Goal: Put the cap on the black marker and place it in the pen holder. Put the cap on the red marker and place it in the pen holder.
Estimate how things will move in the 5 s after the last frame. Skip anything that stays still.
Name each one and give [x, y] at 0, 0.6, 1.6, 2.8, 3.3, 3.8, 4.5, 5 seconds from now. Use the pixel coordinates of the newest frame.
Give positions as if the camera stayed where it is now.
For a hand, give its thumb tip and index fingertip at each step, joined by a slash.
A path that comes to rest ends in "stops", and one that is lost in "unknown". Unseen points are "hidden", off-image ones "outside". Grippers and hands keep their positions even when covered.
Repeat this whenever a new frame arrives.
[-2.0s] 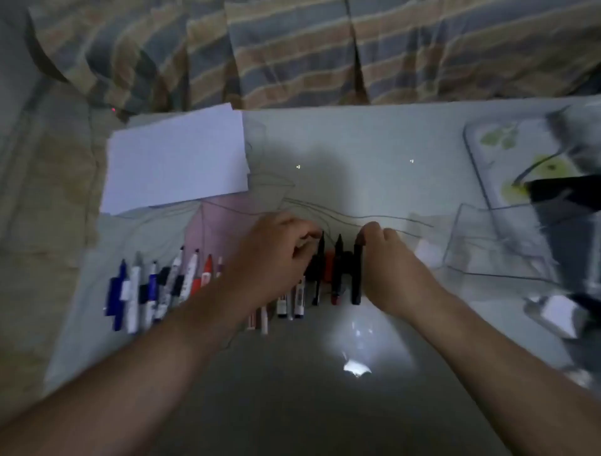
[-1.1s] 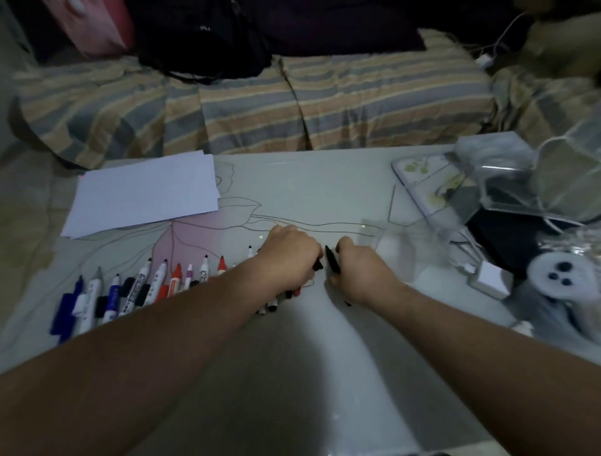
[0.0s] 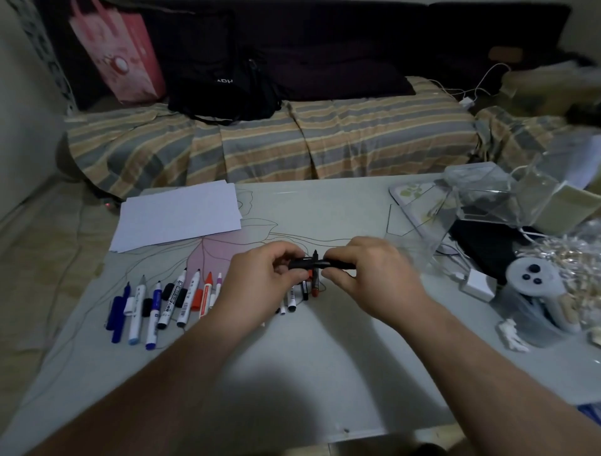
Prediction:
black marker: [338, 264] [341, 265] [391, 247] hidden [393, 255] stops
black marker cap: [300, 263] [305, 262] [399, 223] hidden [384, 232] stops
dark-barreled red marker: [316, 276] [316, 276] [316, 276] [316, 276] [319, 271] [354, 275] [317, 258] [318, 259]
long red marker cap: [310, 270] [310, 270] [310, 270] [310, 270] [310, 270] [318, 277] [277, 260] [295, 259]
left hand: [304, 274]/[306, 257] [308, 268]/[313, 252] [337, 279]/[343, 265] [292, 273]/[303, 269] [292, 266]/[306, 263] [312, 280]/[316, 270] [281, 268]/[278, 259] [294, 261]/[299, 250]
right hand: [322, 267]/[327, 261] [321, 266]/[323, 261] [398, 226]/[400, 217] [385, 224]/[386, 212] [322, 282]/[324, 286] [368, 296]/[361, 273] [308, 258]/[312, 255] [304, 260]/[312, 262]

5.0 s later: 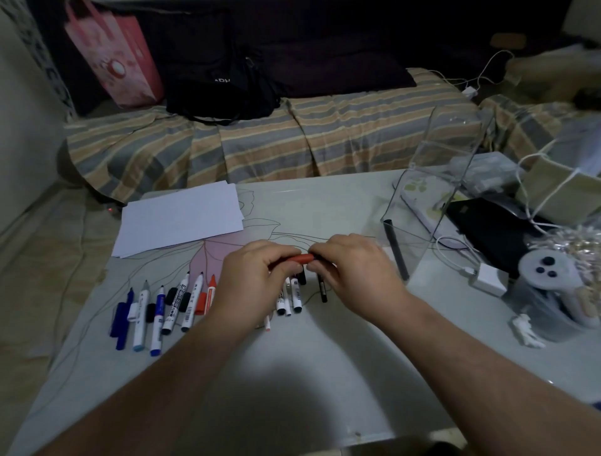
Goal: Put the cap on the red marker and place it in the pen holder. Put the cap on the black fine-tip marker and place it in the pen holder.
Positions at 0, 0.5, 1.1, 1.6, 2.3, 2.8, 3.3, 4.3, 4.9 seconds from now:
dark-barreled red marker: [322, 260] [357, 232] [408, 230] [397, 254] stops
long red marker cap: [299, 260] [338, 221] [394, 222] [389, 233] stops
black fine-tip marker: [322, 286] [322, 286] [322, 286] [322, 286] [350, 269] [338, 254] [327, 253] [415, 224] [406, 237]
slim black marker cap: [301, 277] [301, 277] [301, 277] [301, 277] [315, 283] [299, 257] [306, 254] [412, 206] [400, 214]
left hand: [297, 262]/[302, 250] [312, 237]/[321, 243] [333, 301]/[339, 290] [294, 270]/[298, 256] [315, 283]/[315, 280] [301, 264]/[304, 255] [307, 254]/[315, 250] [314, 271]/[324, 264] [273, 265]/[289, 263]
right hand: [308, 260]/[316, 263] [344, 237]/[338, 232] [405, 223]/[402, 227] [333, 279]/[319, 263] [362, 290]/[356, 281] [325, 252]/[324, 259] [319, 256]/[317, 253] [413, 221]/[413, 194] [342, 251]/[332, 237]

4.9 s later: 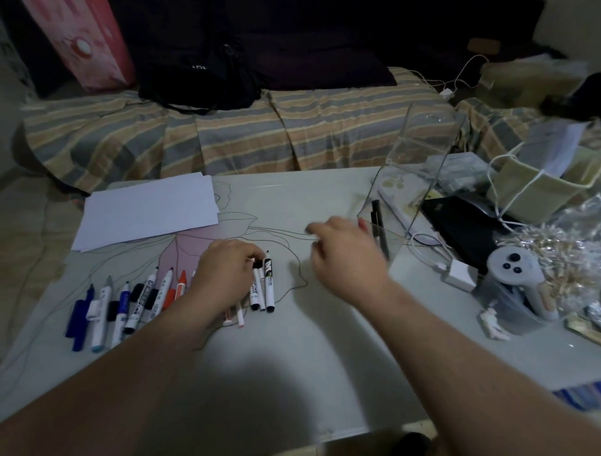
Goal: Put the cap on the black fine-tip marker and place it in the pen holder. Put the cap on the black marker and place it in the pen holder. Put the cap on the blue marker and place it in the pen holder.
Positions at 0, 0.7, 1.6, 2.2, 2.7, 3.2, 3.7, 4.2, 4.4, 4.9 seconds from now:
black-and-white marker: [269, 282] [296, 270] [304, 244] [303, 243] [297, 244] [291, 253] [388, 187] [376, 247] stops
black marker cap: [258, 264] [261, 260] [260, 235] [259, 242] [263, 240] [279, 253] [368, 166] [376, 209] [372, 215] [372, 215]
thin white marker with blue band: [259, 289] [259, 289] [259, 289] [259, 289] [259, 289] [259, 289] [259, 289] [259, 289] [259, 289] [255, 277]
left hand: [247, 260]/[264, 258] [263, 273]/[270, 269] [259, 237]/[266, 235] [260, 249]/[263, 233] [263, 245]/[272, 236] [277, 252]/[274, 256] [283, 262]/[290, 250] [275, 275]/[282, 273] [254, 274]/[276, 269] [246, 266]/[261, 260]
right hand: [317, 246]/[308, 232] [300, 291]/[299, 291] [312, 261]/[310, 248] [299, 243]/[303, 240] [294, 245]/[299, 244] [290, 259]/[297, 258] [377, 190]/[376, 178] [383, 222]/[370, 210] [381, 219]/[379, 194] [260, 305]/[253, 296]

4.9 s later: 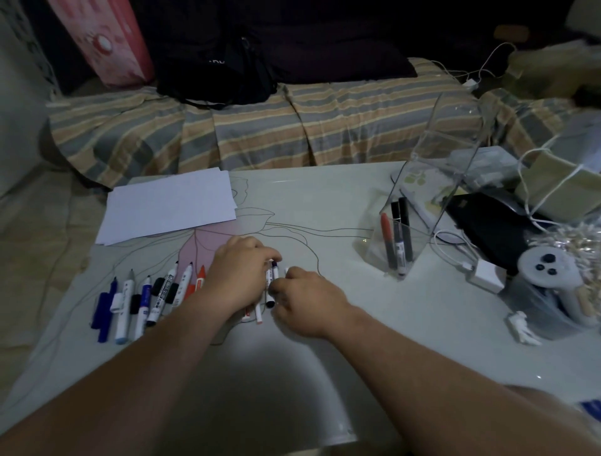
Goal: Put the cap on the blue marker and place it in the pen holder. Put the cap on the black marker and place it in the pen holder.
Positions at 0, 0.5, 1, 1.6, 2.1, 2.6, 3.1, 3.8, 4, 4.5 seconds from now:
thin white marker with blue band: [276, 274] [321, 308] [303, 346] [259, 332] [331, 279] [316, 270] [323, 274] [423, 189] [412, 205] [408, 220]
small white marker cap: [289, 275] [289, 275] [283, 270] [263, 273] [276, 273] [294, 270] [311, 273] [416, 168] [406, 186] [401, 200]
left hand: [265, 262]/[280, 257] [285, 266]/[300, 255] [283, 267]/[282, 267] [261, 276]/[269, 270] [275, 277]/[280, 272] [293, 271]/[299, 267] [313, 273]/[313, 274] [334, 278]/[342, 272] [333, 279]/[343, 273] [312, 271]/[321, 268]
right hand: [280, 302]/[272, 293] [345, 314]/[336, 300] [317, 312]/[344, 291] [249, 356]/[258, 353] [333, 282]/[324, 273] [316, 270]/[314, 266] [320, 270]/[320, 267] [425, 197]/[421, 155] [412, 212]/[405, 173] [399, 222]/[391, 210]

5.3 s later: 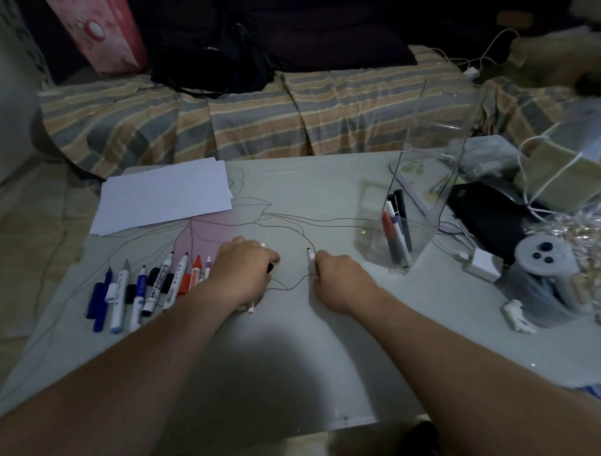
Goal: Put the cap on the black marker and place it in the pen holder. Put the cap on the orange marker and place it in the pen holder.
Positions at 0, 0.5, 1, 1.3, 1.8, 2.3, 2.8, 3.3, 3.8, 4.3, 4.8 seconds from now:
white marker with black tip: [313, 260] [328, 254] [330, 255] [317, 252] [316, 254] [310, 262] [392, 191] [401, 232] stops
black marker cap: [269, 267] [282, 265] [276, 260] [275, 254] [292, 254] [297, 261] [382, 169] [398, 201] stops
thin white marker with orange band: [251, 307] [251, 307] [251, 307] [251, 307] [251, 307] [251, 307] [251, 307] [251, 307] [251, 307] [249, 279] [302, 270]
left hand: [267, 271]/[276, 259] [285, 275]/[287, 260] [279, 269]/[293, 253] [273, 261]/[284, 254] [298, 257]/[303, 249] [298, 262]/[288, 268] [347, 255]/[339, 258] [346, 295]/[339, 296] [242, 256]/[270, 251] [249, 266]/[252, 262] [257, 280]/[259, 264]
right hand: [319, 271]/[321, 264] [330, 259]/[332, 257] [332, 259]/[333, 257] [318, 248]/[324, 253] [311, 254]/[321, 256] [308, 265]/[322, 265] [376, 193]/[379, 191] [405, 208]/[397, 204] [318, 261]/[304, 251] [255, 289]/[259, 286] [316, 275]/[315, 270]

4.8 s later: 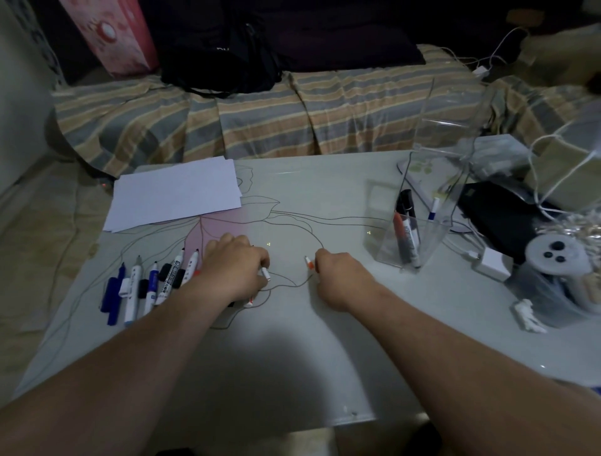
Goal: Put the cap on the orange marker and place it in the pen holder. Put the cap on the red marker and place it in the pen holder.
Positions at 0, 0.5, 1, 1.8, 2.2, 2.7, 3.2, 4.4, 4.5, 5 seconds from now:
thin white marker with orange band: [312, 266] [320, 248] [313, 250] [329, 245] [432, 182] [412, 233] [412, 245] stops
small white marker cap: [266, 274] [281, 251] [286, 250] [309, 246] [443, 146] hidden hidden [412, 222] stops
red-and-white marker: [257, 286] [257, 286] [257, 286] [257, 286] [257, 286] [257, 286] [257, 286] [330, 264] [333, 268] [341, 262]
short red marker cap: [243, 274] [243, 274] [243, 274] [243, 274] [243, 274] [243, 274] hidden [268, 282] [270, 286] [268, 291]
left hand: [267, 276]/[268, 261] [280, 253]/[284, 250] [285, 251]/[288, 246] [312, 247]/[308, 255] [337, 241]/[333, 251] [352, 294]/[351, 298] [311, 278]/[315, 282] [284, 297]/[275, 284] [286, 304]/[281, 282] [273, 304]/[272, 289]
right hand: [325, 272]/[324, 267] [321, 254]/[322, 249] [305, 247]/[314, 246] [316, 248]/[319, 249] [425, 170]/[428, 169] [412, 208]/[402, 198] [399, 201]/[408, 208] [336, 279]/[337, 267] [341, 278]/[348, 270] [349, 266]/[346, 262]

